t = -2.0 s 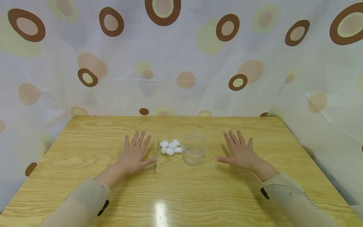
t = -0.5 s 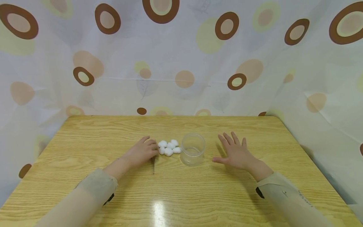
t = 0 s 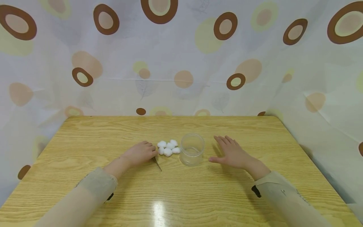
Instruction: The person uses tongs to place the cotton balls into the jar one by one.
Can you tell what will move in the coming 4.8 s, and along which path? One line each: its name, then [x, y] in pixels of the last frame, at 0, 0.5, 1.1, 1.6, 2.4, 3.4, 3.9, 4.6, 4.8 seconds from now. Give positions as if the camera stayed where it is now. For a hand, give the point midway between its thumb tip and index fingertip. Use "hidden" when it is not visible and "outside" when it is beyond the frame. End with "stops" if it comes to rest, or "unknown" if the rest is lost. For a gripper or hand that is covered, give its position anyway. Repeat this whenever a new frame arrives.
metal tweezers: [154, 158] [152, 158] [148, 147] [144, 145] [141, 136] [136, 126] [135, 125] [140, 126] [144, 128]
left hand: [158, 154] [156, 154] [154, 147] [150, 145] [148, 137] [144, 126] [142, 125] [147, 126] [150, 127]
right hand: [215, 146] [215, 146] [205, 144] [197, 144] [199, 145] [198, 145] [200, 146] stops

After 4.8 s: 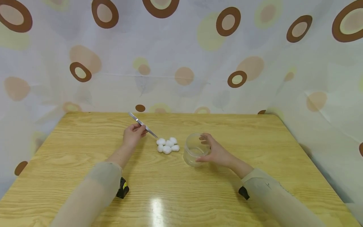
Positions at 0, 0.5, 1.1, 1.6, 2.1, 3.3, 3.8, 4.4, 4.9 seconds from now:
metal tweezers: [143, 125] [146, 128] [144, 129] [140, 125] [140, 121] [170, 118] [177, 119] [177, 119] [157, 118]
white cotton ball: [161, 141] [161, 141] [160, 140] [159, 134] [160, 128] [189, 128] [196, 131] [192, 153] [192, 153]
left hand: [150, 125] [153, 128] [151, 129] [148, 125] [148, 121] [176, 118] [183, 119] [182, 119] [164, 119]

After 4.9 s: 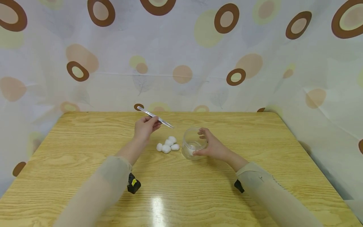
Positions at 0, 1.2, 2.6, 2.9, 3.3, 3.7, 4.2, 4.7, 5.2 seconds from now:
metal tweezers: [155, 117] [142, 132] [139, 129] [140, 125] [142, 120] [154, 117] [169, 116] [175, 118] [162, 119]
white cotton ball: [159, 147] [159, 147] [158, 142] [159, 135] [162, 131] [174, 128] [189, 128] [196, 143] [196, 143]
left hand: [163, 118] [149, 131] [147, 131] [147, 126] [151, 121] [162, 118] [176, 117] [181, 118] [169, 119]

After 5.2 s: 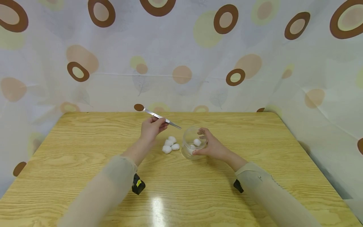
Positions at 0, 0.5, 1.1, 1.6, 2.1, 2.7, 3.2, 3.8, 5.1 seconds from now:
metal tweezers: [162, 119] [151, 127] [148, 133] [149, 137] [148, 135] [144, 128] [147, 121] [162, 118] [163, 119]
white cotton ball: [167, 149] [167, 149] [167, 149] [167, 149] [166, 148] [167, 140] [170, 131] [185, 129] [193, 146]
left hand: [169, 119] [158, 126] [155, 133] [156, 136] [154, 134] [151, 129] [154, 121] [168, 118] [169, 120]

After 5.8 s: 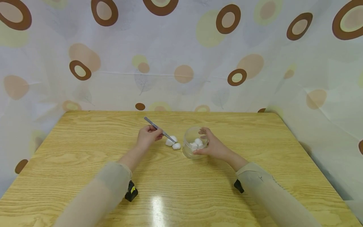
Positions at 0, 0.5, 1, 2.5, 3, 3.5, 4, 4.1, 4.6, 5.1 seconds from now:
metal tweezers: [160, 130] [163, 134] [162, 135] [157, 120] [167, 118] [177, 119] [178, 120] [178, 120] [165, 120] [151, 124]
white cotton ball: [176, 146] [176, 146] [176, 146] [176, 128] [187, 126] [196, 128] [197, 129] [197, 140] [197, 140] hidden
left hand: [166, 129] [169, 133] [169, 135] [163, 121] [173, 119] [182, 120] [183, 121] [183, 121] [172, 121] [158, 123]

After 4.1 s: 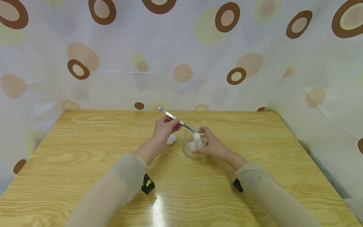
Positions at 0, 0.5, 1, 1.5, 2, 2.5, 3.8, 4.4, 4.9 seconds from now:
metal tweezers: [177, 119] [165, 119] [150, 123] [150, 126] [151, 127] [152, 128] [150, 122] [159, 115] [166, 115]
white cotton ball: [170, 141] [170, 141] [170, 141] [170, 141] [170, 141] [167, 142] [169, 134] [179, 128] [186, 128]
left hand: [182, 120] [171, 120] [157, 123] [157, 126] [158, 127] [159, 129] [157, 122] [165, 116] [172, 116]

